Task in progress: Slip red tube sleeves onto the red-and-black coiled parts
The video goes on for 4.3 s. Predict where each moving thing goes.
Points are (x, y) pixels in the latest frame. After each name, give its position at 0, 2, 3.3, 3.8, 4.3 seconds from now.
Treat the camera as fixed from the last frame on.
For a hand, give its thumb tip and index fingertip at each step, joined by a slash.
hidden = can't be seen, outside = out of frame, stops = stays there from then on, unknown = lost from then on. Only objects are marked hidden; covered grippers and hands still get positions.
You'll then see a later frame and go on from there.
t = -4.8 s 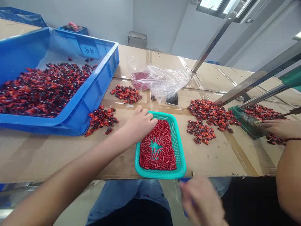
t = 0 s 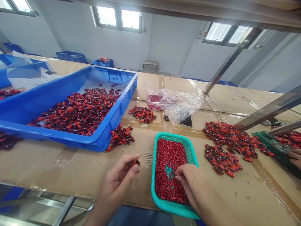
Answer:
red-and-black coiled part: (136, 163) (200, 164) hidden hidden hidden
right hand: (180, 172)/(177, 178) (204, 169)/(194, 161) (200, 164)/(201, 160) (204, 165)/(204, 161) (211, 173)/(211, 165)

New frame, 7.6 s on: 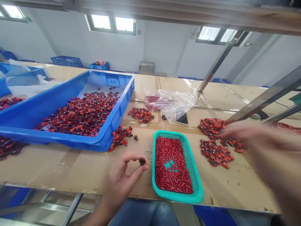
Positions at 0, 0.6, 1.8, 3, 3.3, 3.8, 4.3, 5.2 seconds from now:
red-and-black coiled part: (142, 161) (157, 185) (159, 180) (182, 193) hidden hidden hidden hidden
red-and-black coiled part: hidden hidden hidden hidden hidden (144, 154) (149, 177) (158, 188)
red tube sleeve: hidden hidden hidden hidden hidden hidden (161, 179) (161, 190)
left hand: (144, 163)/(141, 158) (160, 189)/(153, 180) (161, 183)/(157, 178) (168, 201)/(174, 202) (136, 137)/(141, 138) (147, 155)/(148, 151) (151, 179)/(151, 171) (150, 190)/(154, 208)
right hand: (221, 128)/(218, 125) (173, 155)/(171, 155) (172, 153)/(172, 157) (183, 199)/(178, 202) (205, 141)/(207, 143) (175, 157)/(173, 162) (165, 178)/(165, 178) (162, 188)/(176, 206)

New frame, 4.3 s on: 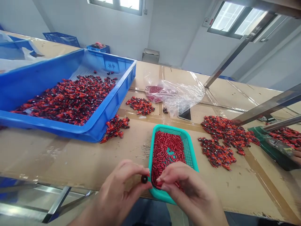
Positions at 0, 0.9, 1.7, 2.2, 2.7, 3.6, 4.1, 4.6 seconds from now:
red-and-black coiled part: (144, 179) (155, 196) (204, 152) hidden hidden hidden hidden hidden
red tube sleeve: (159, 183) (159, 198) hidden hidden hidden hidden hidden hidden
red-and-black coiled part: hidden hidden hidden (133, 139) (145, 165) (157, 195) (178, 171) hidden
left hand: (146, 182)/(147, 171) (145, 196)/(148, 219) (130, 142)/(131, 141) (132, 141)/(134, 138) (143, 162)/(145, 157) (141, 197)/(156, 200) (148, 182)/(153, 180) (105, 145)/(113, 142)
right hand: (164, 183)/(164, 184) (160, 197)/(178, 224) (196, 160)/(195, 153) (173, 160)/(169, 157) (172, 167)/(171, 171) (154, 210)/(158, 196) (176, 188)/(170, 171) unknown

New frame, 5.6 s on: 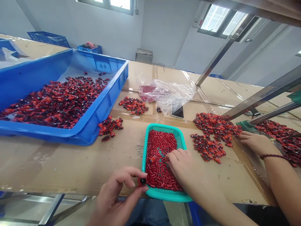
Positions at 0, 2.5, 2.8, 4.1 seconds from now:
left hand: (137, 179)/(132, 190) (153, 153)/(155, 158) (155, 150)/(158, 157) (130, 187)/(143, 174)

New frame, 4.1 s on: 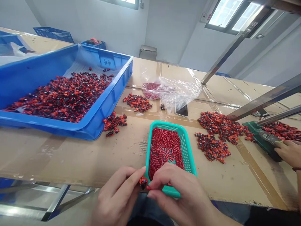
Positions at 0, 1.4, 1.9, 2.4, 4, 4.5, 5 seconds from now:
red-and-black coiled part: hidden hidden hidden hidden (153, 174) (171, 168) (182, 164)

